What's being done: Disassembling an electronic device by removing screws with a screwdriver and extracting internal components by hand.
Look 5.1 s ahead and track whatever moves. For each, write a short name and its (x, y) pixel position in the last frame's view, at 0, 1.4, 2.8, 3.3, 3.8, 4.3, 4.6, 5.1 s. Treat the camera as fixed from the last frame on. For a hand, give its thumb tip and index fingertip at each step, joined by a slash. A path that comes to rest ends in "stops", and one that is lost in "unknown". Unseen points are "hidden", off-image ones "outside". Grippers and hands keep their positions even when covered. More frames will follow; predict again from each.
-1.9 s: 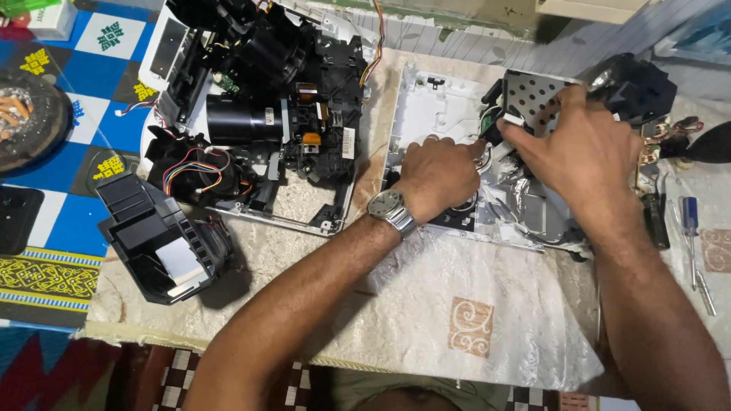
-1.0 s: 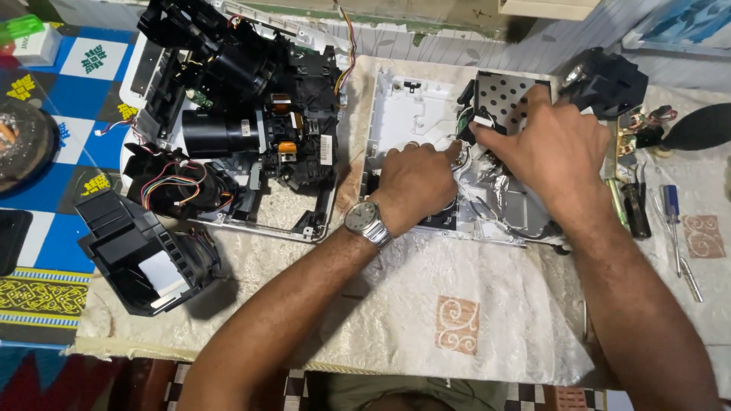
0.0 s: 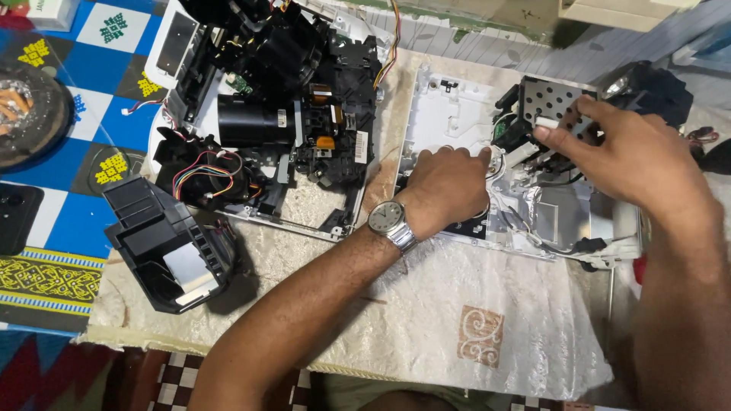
left hand: (476, 189)/(488, 152) (491, 194)/(533, 163) (492, 189)/(528, 173) stops
right hand: (538, 129)/(577, 108) (544, 154)/(583, 106) (539, 150)/(588, 112) (581, 174)/(587, 104) (573, 175)/(584, 118) (569, 174)/(588, 119) (571, 171)/(586, 116) (566, 176)/(588, 118)

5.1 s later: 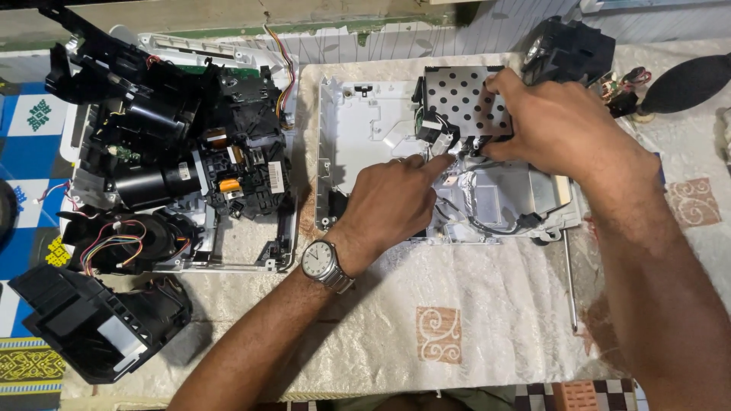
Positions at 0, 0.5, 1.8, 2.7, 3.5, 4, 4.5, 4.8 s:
left hand: (419, 190)/(450, 159) (420, 189)/(450, 157) (397, 166)/(414, 165) (414, 188)/(409, 206) (433, 191)/(422, 202) (414, 160)/(411, 167) (443, 157)/(449, 149) (451, 170)/(457, 164)
right hand: (490, 158)/(500, 94) (496, 157)/(501, 98) (469, 113)/(488, 89) (468, 116)/(492, 88) (471, 115)/(494, 85) (480, 108)/(493, 85) (611, 67)/(621, 73) (597, 173)/(589, 154)

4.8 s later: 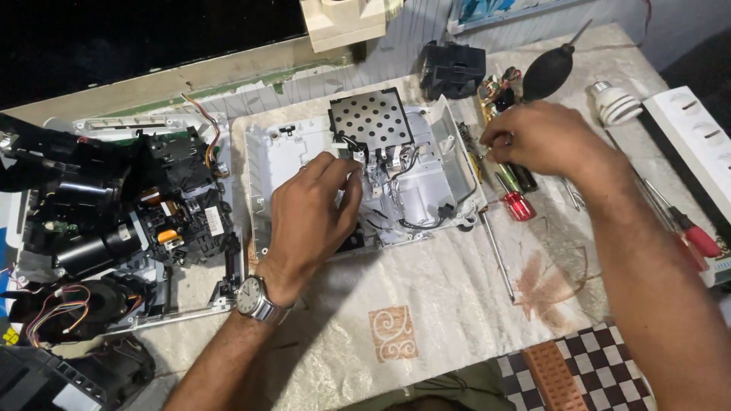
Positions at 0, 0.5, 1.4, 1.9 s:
long yellow-handled screwdriver: (485, 221) (485, 221) (485, 221) (515, 168)
left hand: (354, 180)/(361, 174) (372, 182)/(379, 171) (393, 193)/(392, 172) (393, 190)/(397, 184)
right hand: (490, 157)/(483, 143) (468, 150)/(469, 142) (486, 178)/(473, 157) (507, 130)/(512, 80)

